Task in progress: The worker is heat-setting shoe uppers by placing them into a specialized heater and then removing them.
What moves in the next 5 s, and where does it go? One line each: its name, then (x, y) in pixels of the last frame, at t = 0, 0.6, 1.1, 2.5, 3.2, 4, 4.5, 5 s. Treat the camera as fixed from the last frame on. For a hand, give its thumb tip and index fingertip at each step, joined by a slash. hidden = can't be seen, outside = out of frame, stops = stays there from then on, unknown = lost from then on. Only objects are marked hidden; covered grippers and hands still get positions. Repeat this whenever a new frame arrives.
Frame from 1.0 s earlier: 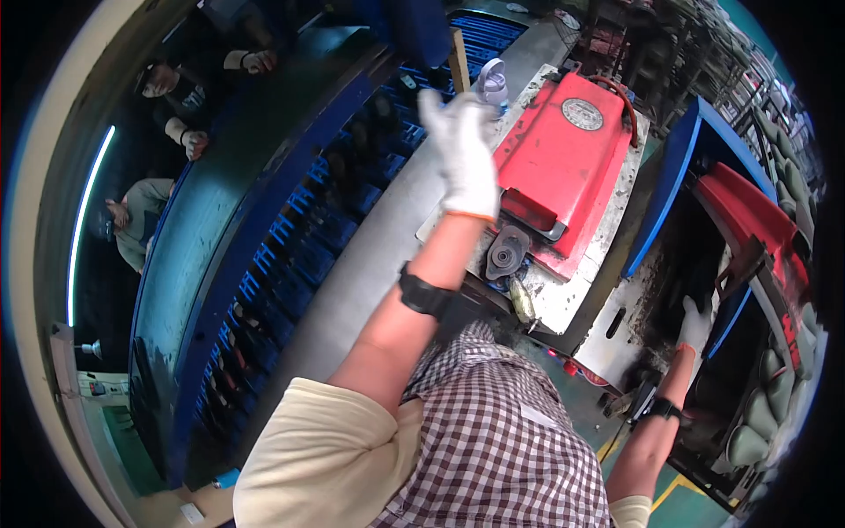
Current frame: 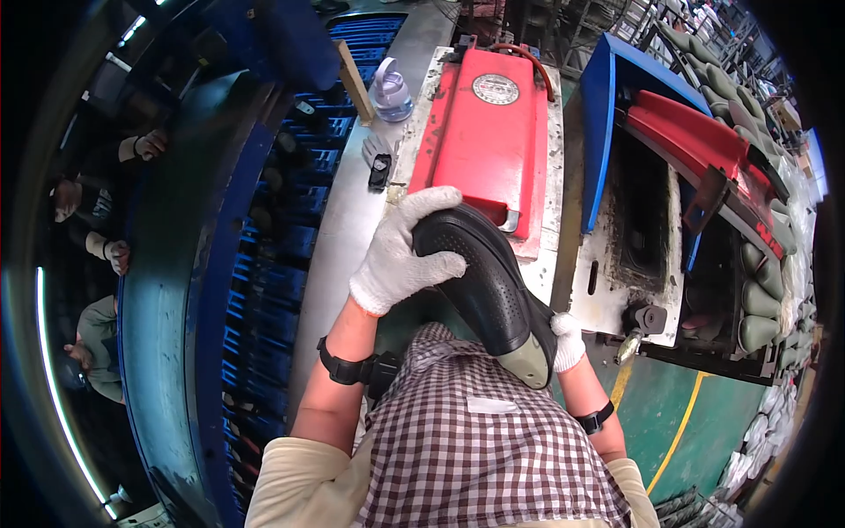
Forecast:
black shoe on a pale green last: (486, 288) (399, 240) (318, 290) (265, 250) stops
left hand: (466, 270)/(453, 201) (349, 240)/(399, 205) (305, 282)/(304, 274) (320, 296)/(303, 288) (471, 234)/(467, 214) (338, 312)/(307, 295) (338, 313)/(307, 299) (240, 311)/(248, 308)
right hand: (552, 323)/(512, 294) (464, 280)/(451, 241) (453, 286)/(449, 257) (491, 295)/(505, 275) (491, 293)/(501, 284) (492, 290)/(504, 283) (495, 289)/(510, 288) (505, 298)/(515, 292)

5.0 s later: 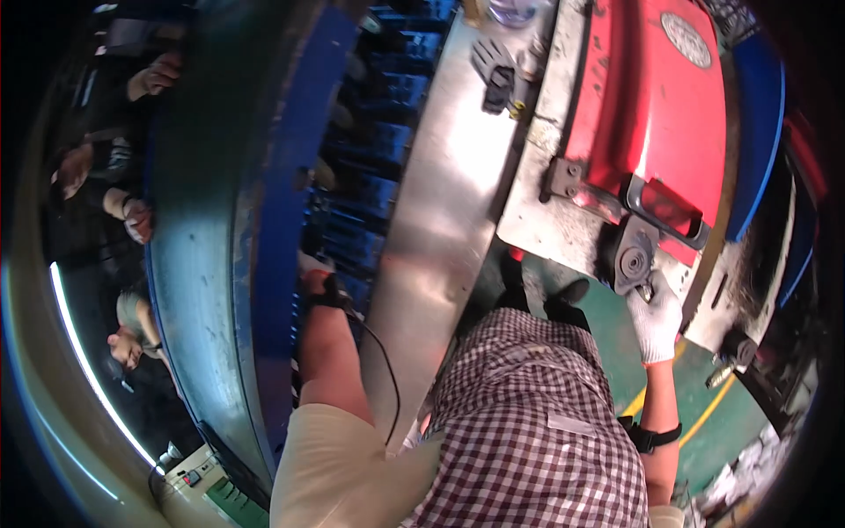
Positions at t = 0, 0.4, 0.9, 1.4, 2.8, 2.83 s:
black shoe on a pale green last: hidden (290, 243) (341, 267) (611, 195) (751, 270) (751, 270)
red hinged heater lid: (805, 165) (805, 165) (805, 165) (805, 165) (807, 247) (805, 245)
left hand: (288, 241)/(297, 234) (269, 237)/(285, 227) (336, 286)/(356, 268) (644, 351)/(626, 261) unknown
right hand: (637, 289)/(646, 283) (643, 297)/(650, 292) (635, 292)/(644, 284) (681, 360)/(720, 272) (759, 330)/(759, 323) (749, 340)/(748, 334)

